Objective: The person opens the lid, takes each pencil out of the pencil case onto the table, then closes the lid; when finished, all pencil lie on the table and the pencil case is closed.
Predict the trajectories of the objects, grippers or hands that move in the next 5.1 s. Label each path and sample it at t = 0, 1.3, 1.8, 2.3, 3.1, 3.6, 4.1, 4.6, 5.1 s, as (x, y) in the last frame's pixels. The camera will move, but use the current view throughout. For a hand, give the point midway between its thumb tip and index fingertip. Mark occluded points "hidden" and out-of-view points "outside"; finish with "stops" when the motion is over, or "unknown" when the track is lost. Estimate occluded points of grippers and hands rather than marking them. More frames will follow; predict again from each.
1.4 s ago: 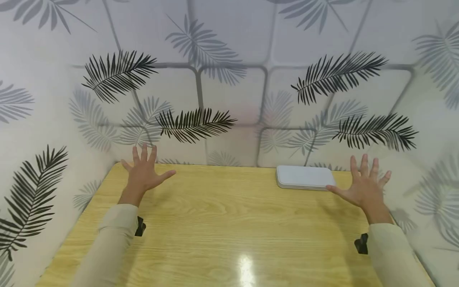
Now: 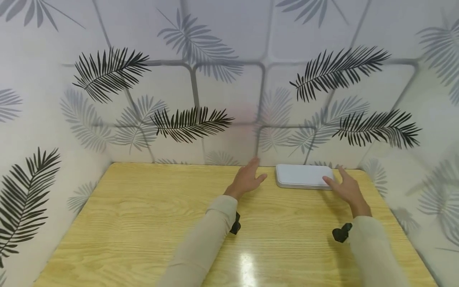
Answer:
white pencil case: (305, 176) (299, 178) (273, 181) (246, 193) (229, 206) (230, 206) (231, 205) (230, 207) (230, 201)
left hand: (261, 164) (270, 184) (243, 185) (220, 196) (205, 203) (209, 201) (209, 200) (209, 197) (206, 193)
right hand: (324, 168) (313, 179) (292, 183) (271, 198) (252, 206) (231, 208) (226, 206) (231, 201) (233, 173)

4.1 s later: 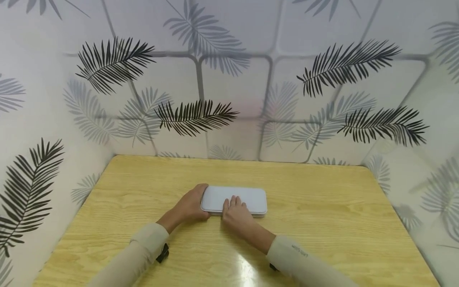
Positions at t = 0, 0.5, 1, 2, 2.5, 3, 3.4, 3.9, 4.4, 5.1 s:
dark pencil: hidden hidden hidden hidden hidden hidden (227, 197) (229, 191) (257, 172) (293, 189)
right hand: (229, 201) (234, 196) (237, 168) (244, 191) (245, 195) (245, 191) (244, 193) (244, 190) (258, 177) (289, 186)

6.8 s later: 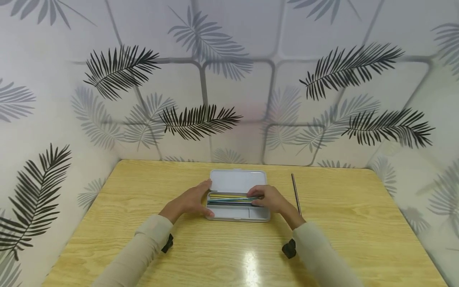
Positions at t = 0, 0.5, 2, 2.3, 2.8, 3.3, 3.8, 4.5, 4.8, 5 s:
green pencil: hidden (231, 202) (299, 183) (306, 189) (307, 197) stops
dark red striped pencil: hidden hidden hidden hidden hidden hidden hidden (231, 204) (232, 201) (236, 193)
right hand: (250, 195) (248, 195) (293, 181) (300, 188) (301, 198) (297, 191) (262, 192) (251, 198) stops

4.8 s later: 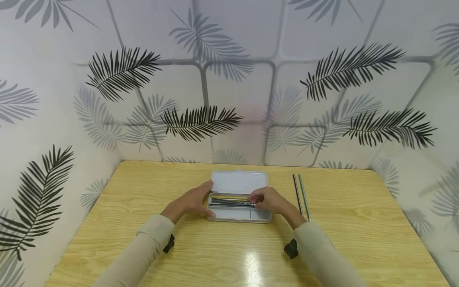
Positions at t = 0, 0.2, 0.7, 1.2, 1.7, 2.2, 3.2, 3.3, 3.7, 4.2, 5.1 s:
dark red striped pencil: (233, 202) (238, 194) (265, 185) (299, 186) (313, 196) (312, 199) stops
dark striped pencil: hidden hidden hidden hidden hidden hidden hidden hidden (232, 205) (232, 204) (269, 174)
right hand: (251, 198) (253, 196) (266, 188) (294, 186) (307, 195) (308, 199) (258, 195) (255, 197) (252, 200) (249, 201) (270, 180)

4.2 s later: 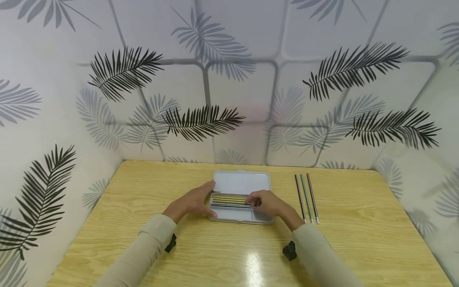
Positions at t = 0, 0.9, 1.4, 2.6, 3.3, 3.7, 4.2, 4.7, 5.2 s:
dark striped pencil: (234, 204) (271, 174) (309, 182) hidden (321, 200) stops
black pencil: hidden (239, 206) (239, 206) (239, 206) (239, 206) (239, 206) (236, 204) (239, 192) (269, 171)
right hand: (251, 201) (272, 180) (303, 184) unknown

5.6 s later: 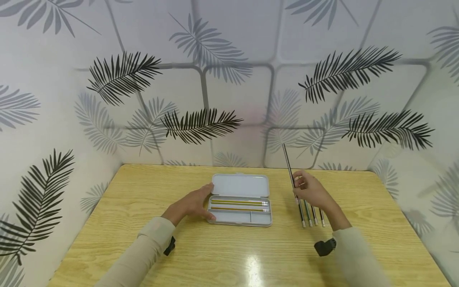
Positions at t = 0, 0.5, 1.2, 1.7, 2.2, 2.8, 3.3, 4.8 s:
black pencil: (290, 173) (321, 187) (329, 201) stops
yellow pencil: hidden hidden hidden hidden hidden hidden (234, 205) (291, 176)
right hand: (289, 180) (314, 192) (325, 204) (313, 196) (269, 191) (254, 200) (251, 200) (289, 182)

